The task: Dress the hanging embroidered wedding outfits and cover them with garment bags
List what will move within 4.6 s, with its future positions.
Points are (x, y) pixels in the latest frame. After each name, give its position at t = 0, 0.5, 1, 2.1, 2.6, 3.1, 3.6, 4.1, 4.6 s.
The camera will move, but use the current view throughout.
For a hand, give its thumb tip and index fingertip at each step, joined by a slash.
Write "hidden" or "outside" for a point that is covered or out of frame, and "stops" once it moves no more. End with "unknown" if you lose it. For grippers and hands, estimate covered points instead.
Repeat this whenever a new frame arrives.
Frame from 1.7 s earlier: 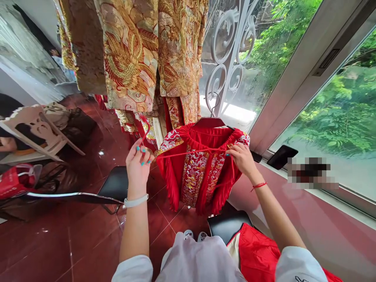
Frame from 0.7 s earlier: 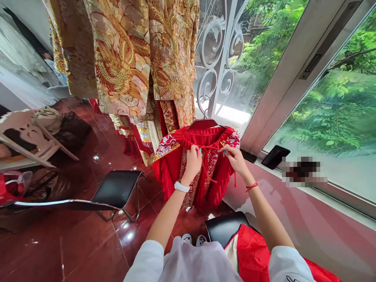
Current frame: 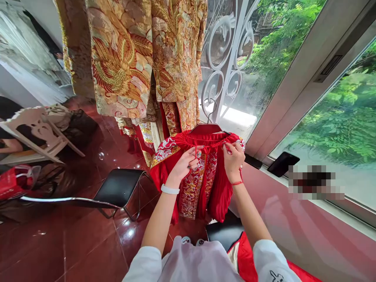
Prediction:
left hand: (198, 156)/(200, 149) (203, 151)/(208, 147) (194, 149)/(197, 152) (196, 158)/(197, 158) (183, 158)/(185, 152) (185, 151)/(185, 153) (176, 150)/(177, 152) (168, 139)/(173, 133) (168, 137)/(170, 139)
right hand: (224, 146)/(221, 146) (203, 150)/(201, 154) (218, 146)/(212, 148) (220, 160)/(222, 161) (229, 158)/(232, 150) (214, 157)/(214, 155) (225, 158)/(227, 163) (242, 148)/(239, 144) (238, 152)/(241, 140)

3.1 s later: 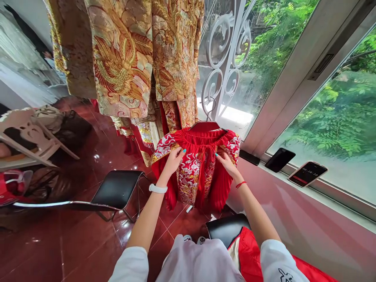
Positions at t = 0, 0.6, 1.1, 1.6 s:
left hand: (186, 150)/(185, 151) (177, 149)/(178, 150) (169, 137)/(173, 131) (168, 135)/(170, 138)
right hand: (214, 154)/(214, 152) (225, 155)/(228, 159) (241, 144)/(238, 141) (237, 149)/(240, 137)

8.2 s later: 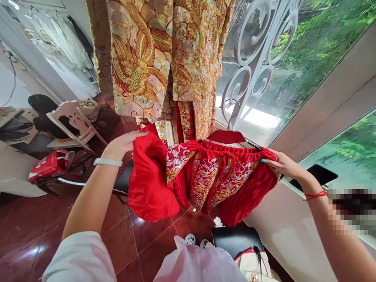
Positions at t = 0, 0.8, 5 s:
red embroidered pleated skirt: (222, 176) (233, 179) (244, 194)
red and gold embroidered jacket: (150, 176) (184, 164) (189, 166)
dark wooden hanger: (227, 136) (220, 134) (227, 135)
left hand: (152, 135)/(152, 134) (205, 180)/(205, 162) (184, 144)/(185, 137)
right hand: (259, 159)/(253, 153) (251, 160)/(247, 157) (263, 155)/(263, 156)

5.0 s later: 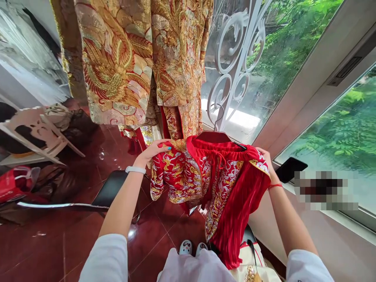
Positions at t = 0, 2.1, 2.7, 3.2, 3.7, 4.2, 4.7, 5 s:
red embroidered pleated skirt: (234, 192) (213, 163) stops
red and gold embroidered jacket: (179, 171) (198, 177) (196, 173) (202, 170) (205, 175) stops
left hand: (172, 149)/(174, 142) (175, 159)/(175, 148) (157, 147)/(161, 143) (174, 202)/(175, 203) (190, 221)/(187, 220) (193, 235)/(190, 233) (194, 235)/(194, 230) (197, 235)/(198, 228)
right hand: (248, 153)/(248, 155) (238, 170)/(243, 158) (251, 146)/(247, 147) (231, 201)/(233, 203) (211, 227)/(211, 225) (201, 242)/(198, 233) (206, 245)/(203, 242) (202, 240)/(200, 235)

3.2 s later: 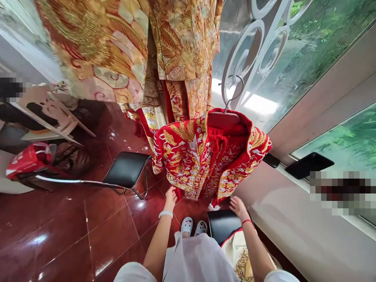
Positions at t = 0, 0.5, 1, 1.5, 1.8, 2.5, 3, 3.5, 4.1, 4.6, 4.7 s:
red and gold embroidered jacket: (207, 158) (210, 163) (211, 167) (211, 166) (212, 166) (212, 166) (212, 164) stops
left hand: (177, 187)/(178, 188) (192, 206)/(189, 205) (194, 220)/(192, 217) (195, 221)/(195, 216) (198, 222)/(199, 215) (198, 219)/(199, 211) (199, 218)/(200, 209) (201, 216)/(201, 207) (200, 217)/(201, 208) (199, 217)/(200, 211) (199, 217)/(200, 212)
right hand: (235, 192)/(237, 194) (212, 214)/(213, 212) (201, 228)/(199, 219) (206, 232)/(204, 228) (203, 226)/(201, 221) (200, 223)/(200, 217) (201, 221)/(200, 215) (203, 217)/(203, 212) (203, 215)/(204, 214) (200, 220)/(203, 222) (200, 220)/(203, 222)

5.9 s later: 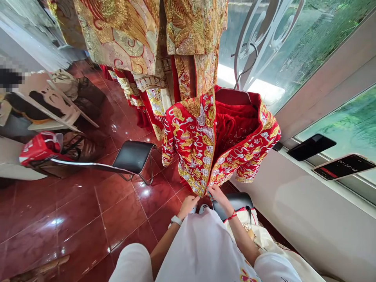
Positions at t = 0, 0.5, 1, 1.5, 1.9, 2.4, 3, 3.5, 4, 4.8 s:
right hand: (205, 190)/(211, 193) (205, 185)/(209, 191) (206, 175)/(211, 181) (212, 162)/(216, 168) (217, 152)/(221, 158) (214, 152)/(218, 159) (217, 150)/(220, 155) (219, 146)/(223, 151) (222, 138)/(224, 144) (230, 120)/(232, 128)

